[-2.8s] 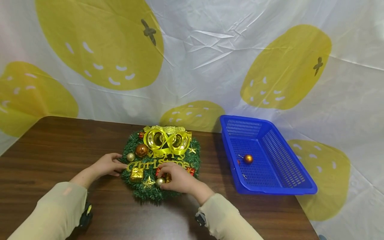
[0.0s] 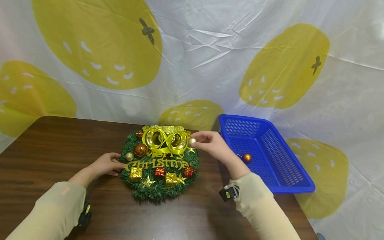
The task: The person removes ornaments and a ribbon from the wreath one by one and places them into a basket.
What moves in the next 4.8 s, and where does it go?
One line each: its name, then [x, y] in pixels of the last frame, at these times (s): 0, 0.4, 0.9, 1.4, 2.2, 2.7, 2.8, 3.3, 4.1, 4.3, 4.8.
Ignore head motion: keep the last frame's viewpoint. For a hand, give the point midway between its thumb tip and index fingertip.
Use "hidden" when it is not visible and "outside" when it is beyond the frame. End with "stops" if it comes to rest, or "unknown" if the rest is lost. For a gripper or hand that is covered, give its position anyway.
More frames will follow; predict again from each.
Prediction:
small pale gold ball ornament: [193, 141] [212, 132] [231, 130] [244, 139] [249, 167] stops
right hand: [193, 140] [213, 132] [230, 127] [242, 136] [244, 149] [230, 132] [225, 128] [198, 122] [163, 130] [159, 132] [151, 138]

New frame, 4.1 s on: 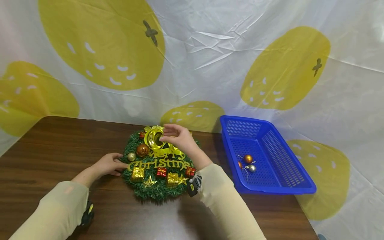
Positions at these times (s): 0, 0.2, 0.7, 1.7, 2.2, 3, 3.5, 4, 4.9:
large bronze ball ornament: [143, 151] [143, 151] [143, 151] [141, 150] [142, 149] [145, 142] [149, 137] [154, 132] [179, 126]
right hand: [166, 131] [161, 133] [153, 138] [147, 144] [146, 146] [149, 140] [153, 136] [158, 131] [182, 124]

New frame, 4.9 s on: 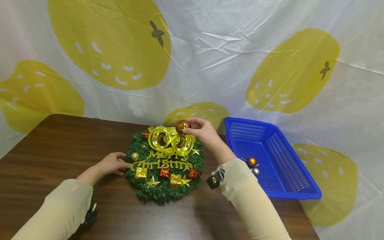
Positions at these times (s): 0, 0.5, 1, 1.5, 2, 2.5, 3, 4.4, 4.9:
large bronze ball ornament: [183, 127] [199, 125] [221, 124] [237, 129] [247, 136] [249, 143] [247, 148] [235, 142] [235, 142]
right hand: [186, 125] [202, 124] [223, 123] [239, 127] [248, 133] [249, 140] [245, 146] [190, 124] [163, 133]

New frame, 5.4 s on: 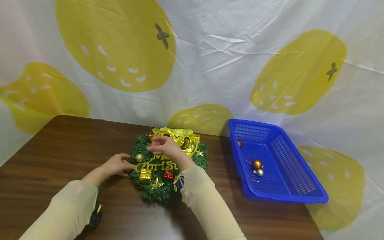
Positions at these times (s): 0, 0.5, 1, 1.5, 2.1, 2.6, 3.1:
small gold ball ornament: [139, 157] [139, 157] [139, 158] [139, 158] [140, 156] [145, 149] [159, 140]
right hand: [154, 142] [150, 146] [144, 150] [142, 155] [142, 153] [147, 147] [160, 137]

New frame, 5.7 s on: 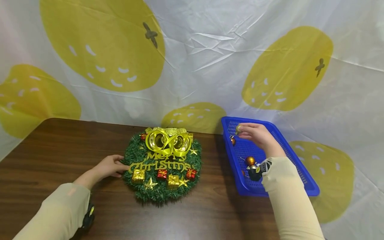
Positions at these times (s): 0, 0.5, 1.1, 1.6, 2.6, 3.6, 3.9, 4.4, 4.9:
small gold ball ornament: [239, 129] [244, 136] [248, 168] stops
yellow satin ribbon: [169, 145] [169, 145] [169, 145] [169, 145] [169, 145] [169, 146] [171, 145] [174, 144] [178, 143]
right hand: [239, 126] [242, 134] [242, 133] [218, 126] [192, 141] [191, 145] [193, 145] [196, 144] [197, 142]

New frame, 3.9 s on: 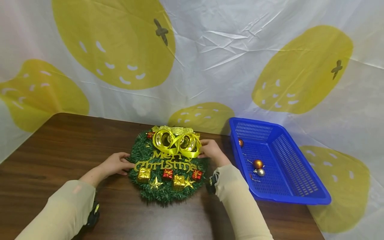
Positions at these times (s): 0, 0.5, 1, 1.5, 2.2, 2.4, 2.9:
yellow satin ribbon: [177, 145] [180, 144] [184, 143] [190, 143] [200, 143] [204, 140] [213, 134]
right hand: [200, 146] [202, 145] [204, 143] [208, 140] [219, 134] [221, 131] [230, 124]

